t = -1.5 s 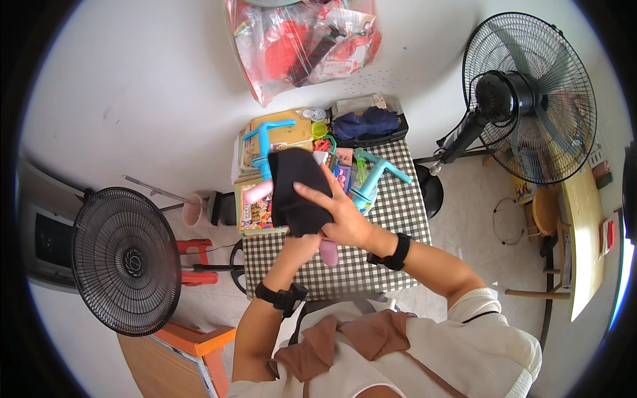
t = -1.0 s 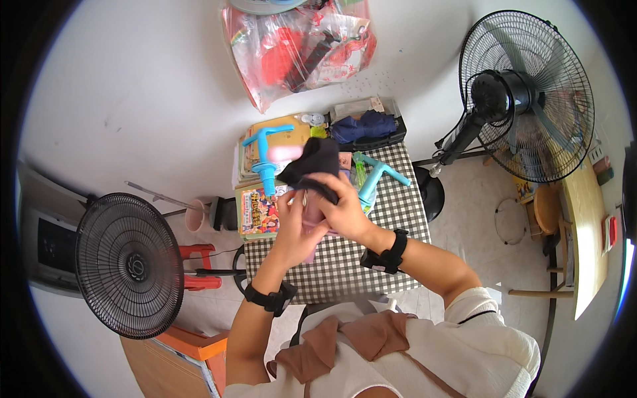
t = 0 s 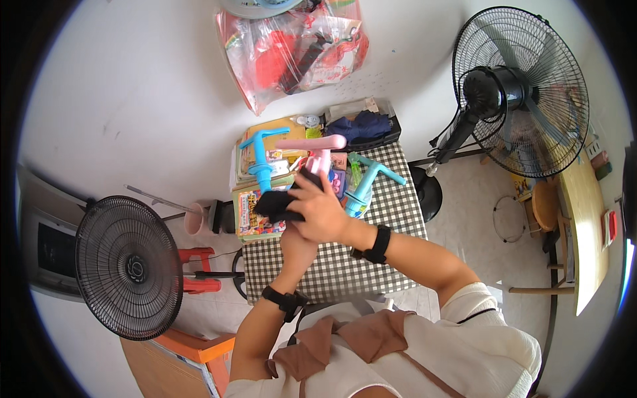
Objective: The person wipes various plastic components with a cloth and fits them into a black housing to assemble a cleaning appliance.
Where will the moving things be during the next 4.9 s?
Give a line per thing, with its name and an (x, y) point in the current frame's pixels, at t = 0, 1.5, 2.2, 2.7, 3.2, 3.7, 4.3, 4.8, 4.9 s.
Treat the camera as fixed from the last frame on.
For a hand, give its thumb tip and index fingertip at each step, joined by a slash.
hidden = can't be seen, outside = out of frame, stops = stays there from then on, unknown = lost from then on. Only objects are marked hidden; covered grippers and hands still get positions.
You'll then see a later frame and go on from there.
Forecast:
black cloth: (284, 199) (330, 210) (310, 224) (328, 221) (309, 193) (293, 188) (296, 187) (359, 195) (385, 195)
pink plastic T-handle: (320, 161) (303, 182) (267, 192) (281, 185) (293, 153) (272, 155) stops
left hand: (317, 227)/(302, 213) (320, 243)/(309, 214) (273, 194)/(273, 192) (300, 203)/(299, 196) (274, 186)/(253, 181) (260, 188)/(245, 180) (263, 194)/(246, 185) (306, 198)/(299, 192) (343, 201)/(334, 193)
right hand: (297, 221)/(295, 209) (301, 228)/(302, 210) (318, 238)/(308, 219) (304, 236)/(317, 231) (291, 188)/(307, 201) (273, 194)/(282, 195) (282, 192)/(299, 195) (350, 204)/(352, 206) (376, 201)/(377, 196)

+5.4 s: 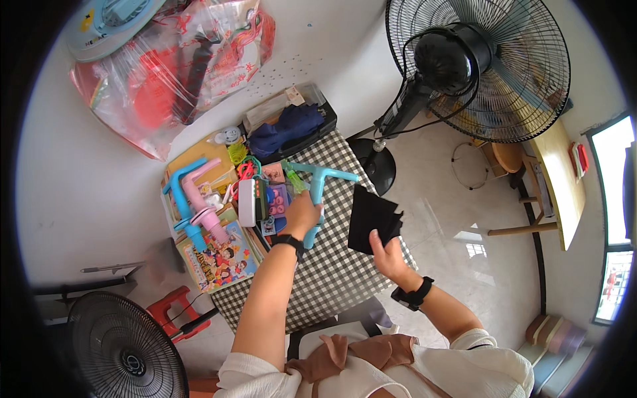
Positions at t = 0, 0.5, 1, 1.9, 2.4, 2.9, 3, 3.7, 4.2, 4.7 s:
black cloth: (373, 219) (316, 205) (332, 220) (264, 233) (273, 173) (279, 207) (276, 192) (273, 216) (271, 197) (262, 209)
teal plastic T-handle: (317, 191) (308, 236) (243, 251) (289, 264) (261, 229) (268, 227) (270, 227) (271, 170) (274, 233) (282, 168)
left hand: (320, 206)/(307, 199) (316, 247)/(303, 230) (263, 274)/(244, 261) (296, 268)/(287, 255) (284, 249)/(267, 240) (289, 253)/(273, 230) (292, 257)/(275, 230) (282, 249)/(268, 234) (286, 250)/(267, 242) (278, 250)/(263, 239)
right hand: (372, 230)/(369, 224) (326, 220)/(308, 187) (325, 215)/(321, 202) (296, 252)/(267, 240) (286, 210)/(271, 185) (279, 255)/(262, 216) (271, 242)/(265, 202) (294, 244)/(276, 225) (294, 234)/(269, 200) (265, 252)/(253, 227)

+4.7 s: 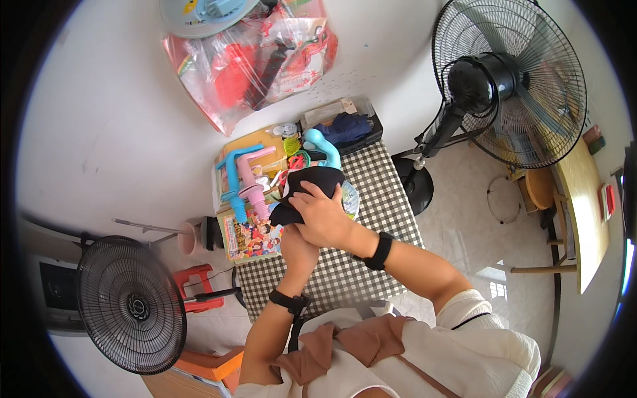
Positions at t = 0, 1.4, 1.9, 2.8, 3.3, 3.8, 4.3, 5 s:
black cloth: (309, 189) (331, 192) (319, 212) (314, 215) (295, 209) (278, 216) (282, 219) (347, 209)
pink plastic T-handle: (248, 177) (248, 177) (248, 177) (248, 177) (237, 178) (231, 176) (235, 182) (237, 183)
teal plastic T-handle: (331, 161) (280, 197) (257, 207) (293, 179) (272, 177) (257, 180) stops
left hand: (313, 231)/(302, 219) (301, 208)/(296, 196) (278, 208)/(286, 205) (264, 213)/(235, 206) (266, 197)/(242, 189) (244, 200)/(238, 194) (243, 209)/(234, 194) (303, 201)/(289, 186)
right hand: (303, 226)/(297, 203) (322, 194)/(323, 206) (305, 246)/(302, 217) (297, 219)/(308, 225) (277, 214)/(289, 221) (259, 218)/(272, 226) (267, 229)/(290, 229) (346, 204)/(344, 223)

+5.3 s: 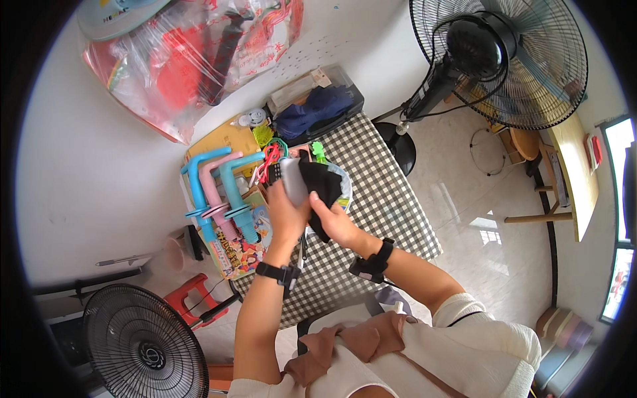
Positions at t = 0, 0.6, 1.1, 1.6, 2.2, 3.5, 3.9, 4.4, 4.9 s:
black cloth: (321, 187) (302, 209) (310, 195) (355, 210) (344, 201) (311, 235) (334, 194) (327, 191) (321, 177)
white rectangular power bank: (294, 181) (312, 217) (331, 251) (325, 232) (319, 211) (253, 251) stops
dark green pocket radio: (276, 174) (276, 174) (276, 174) (276, 174) (276, 174) (276, 174) (278, 183) (288, 177) (313, 207)
left hand: (307, 193)/(288, 180) (291, 212)/(307, 199) (322, 231)/(327, 221) (339, 234)/(314, 229) (309, 210)/(311, 209) (261, 251)/(261, 260) (305, 196)/(272, 191) (308, 193)/(275, 188) (293, 204)/(308, 194)
right hand: (311, 195)/(305, 192) (300, 244)/(301, 205) (314, 219)/(316, 210) (329, 232)/(339, 227) (340, 185)/(329, 198) (304, 212)/(317, 226) (326, 188)/(335, 211) (319, 178)/(327, 195) (316, 188)/(312, 192)

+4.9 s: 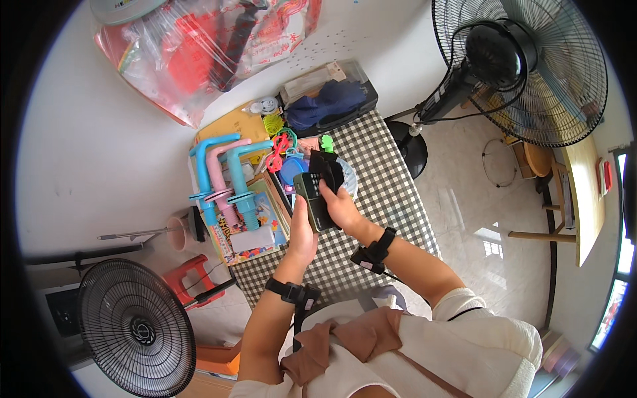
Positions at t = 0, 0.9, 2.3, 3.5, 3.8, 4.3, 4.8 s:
black cloth: (326, 171) (313, 178) (322, 215) (337, 197) (328, 184) (317, 188) (294, 221)
dark green pocket radio: (315, 201) (333, 229) (302, 189) (299, 193) (299, 173) (287, 174) (296, 170)
left hand: (296, 196)/(312, 187) (309, 207)/(323, 195) (304, 202)/(312, 192) (282, 190)/(304, 184) (285, 173)/(298, 175) (298, 193)/(282, 190) (259, 252)/(238, 233)
right hand: (320, 182)/(316, 185) (318, 210)/(316, 194) (337, 240)/(325, 220) (330, 185)/(334, 195) (319, 177)/(327, 186) (310, 179)/(318, 194) (297, 230)/(308, 239)

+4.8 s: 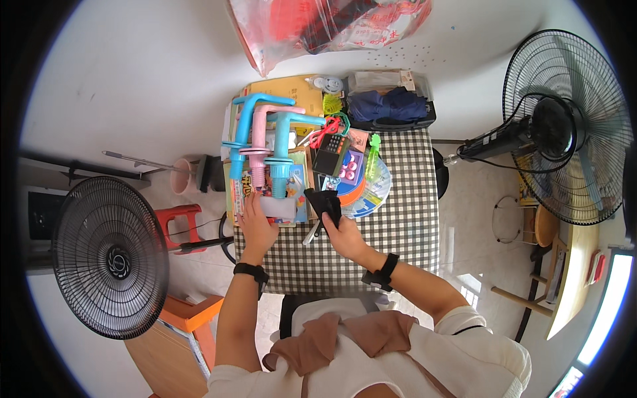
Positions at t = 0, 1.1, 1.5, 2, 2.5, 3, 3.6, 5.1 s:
black cloth: (323, 204) (395, 158) (414, 150) (424, 168) (375, 213) (367, 227) (430, 149) (427, 184)
white rectangular power bank: (274, 207) (333, 146) (331, 148) stops
navy folded umbrella: (387, 105) (387, 105) (397, 106) (396, 147) (335, 217) (340, 229) (335, 249) (335, 249)
clear plastic package: (381, 81) (381, 81) (381, 81) (381, 81) (381, 81) (381, 81) (381, 81) (394, 175)
left hand: (271, 222)/(258, 196) (343, 166)/(319, 143) (371, 127)/(372, 97) (384, 179)/(370, 162) (340, 245)/(321, 237) (340, 253)/(319, 236) (375, 136)/(364, 141) (380, 200)/(372, 185)
right hand: (325, 214)/(329, 226) (391, 163)/(384, 174) (409, 148)/(401, 157) (422, 167)/(413, 167) (372, 224)/(371, 223) (363, 229)/(365, 229) (433, 158)/(429, 160) (422, 192)/(422, 182)

